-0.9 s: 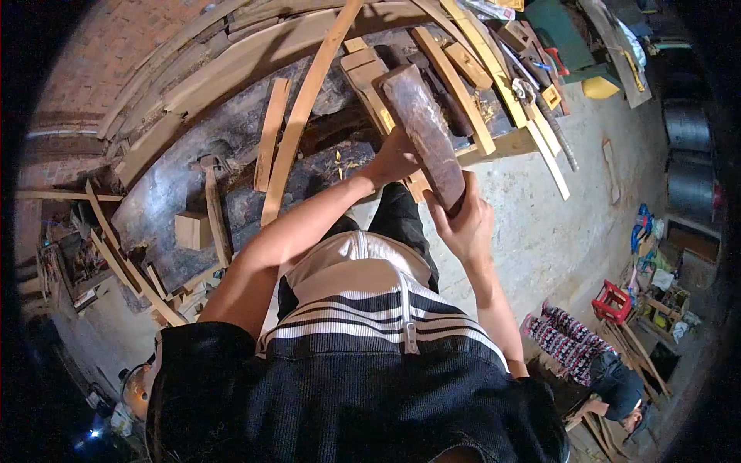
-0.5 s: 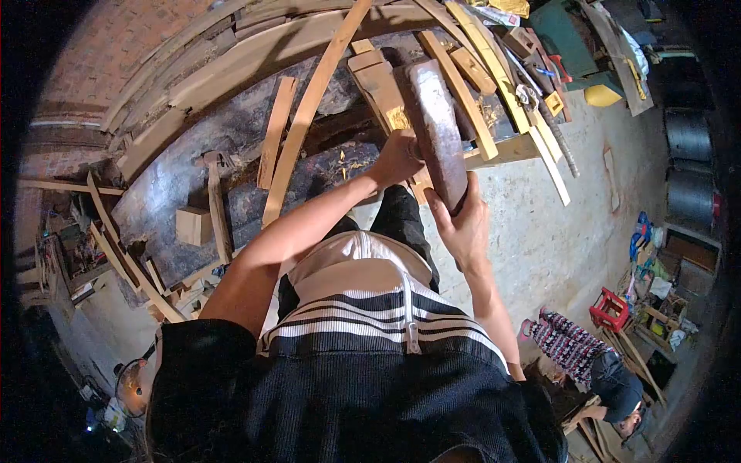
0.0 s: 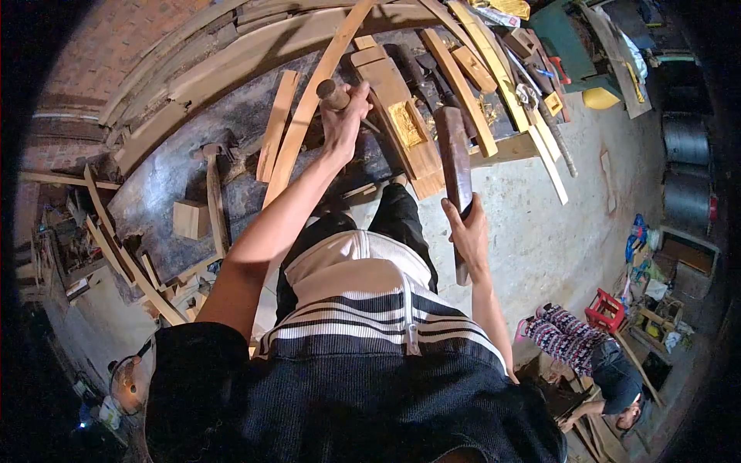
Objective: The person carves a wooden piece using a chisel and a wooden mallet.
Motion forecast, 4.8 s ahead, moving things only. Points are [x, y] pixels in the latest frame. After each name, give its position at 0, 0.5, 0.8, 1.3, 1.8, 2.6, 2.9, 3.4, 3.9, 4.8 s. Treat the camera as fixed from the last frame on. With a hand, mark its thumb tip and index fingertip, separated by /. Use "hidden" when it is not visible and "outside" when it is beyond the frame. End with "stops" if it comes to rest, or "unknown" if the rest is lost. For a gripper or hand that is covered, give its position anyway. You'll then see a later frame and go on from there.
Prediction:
dark wooden mallet: [457, 179] [404, 112] [417, 103] [481, 115] [481, 115] [437, 124] [483, 154] [480, 151] [477, 134] [435, 86]
wood-handled chisel: [343, 103] [308, 134] [319, 145] [365, 139] [376, 160] [375, 99] [404, 94] [400, 106] [400, 113] [374, 113]
left hand: [366, 85]/[354, 99] [328, 109]/[323, 123] [334, 115]/[330, 132] [379, 111]/[376, 130] [384, 133]/[384, 153] [401, 80]/[392, 98] [427, 87]/[409, 101] [429, 98]/[415, 110] [428, 103]/[415, 119] [382, 98]/[383, 98]
right hand: [445, 200]/[459, 207] [406, 142]/[422, 128] [425, 133]/[429, 112] [676, 246]/[678, 255] [669, 266]/[676, 272] [433, 128]/[442, 113] [477, 151]/[480, 148] [474, 150]/[482, 143] [471, 141]/[483, 131] [459, 121]/[466, 83]

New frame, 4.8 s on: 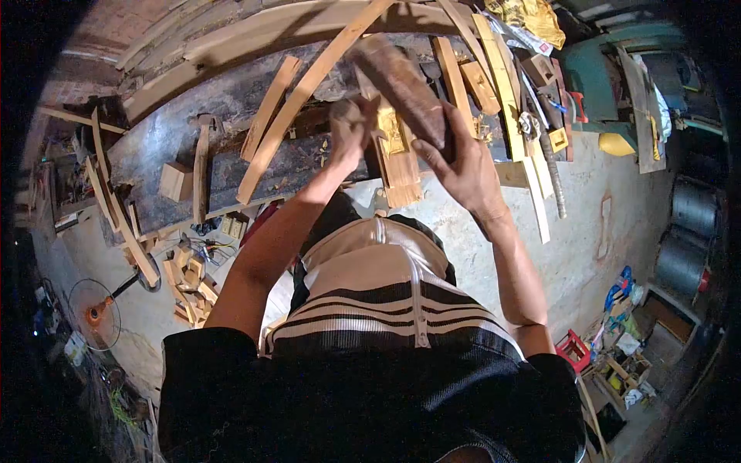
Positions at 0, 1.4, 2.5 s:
dark wooden mallet: [411, 102] [400, 109] [374, 135]
left hand: [361, 104]/[363, 104] [371, 107]/[372, 105] [398, 128]/[385, 137]
right hand: [418, 146]/[439, 105] [411, 159]/[433, 112] [401, 189]/[422, 145]

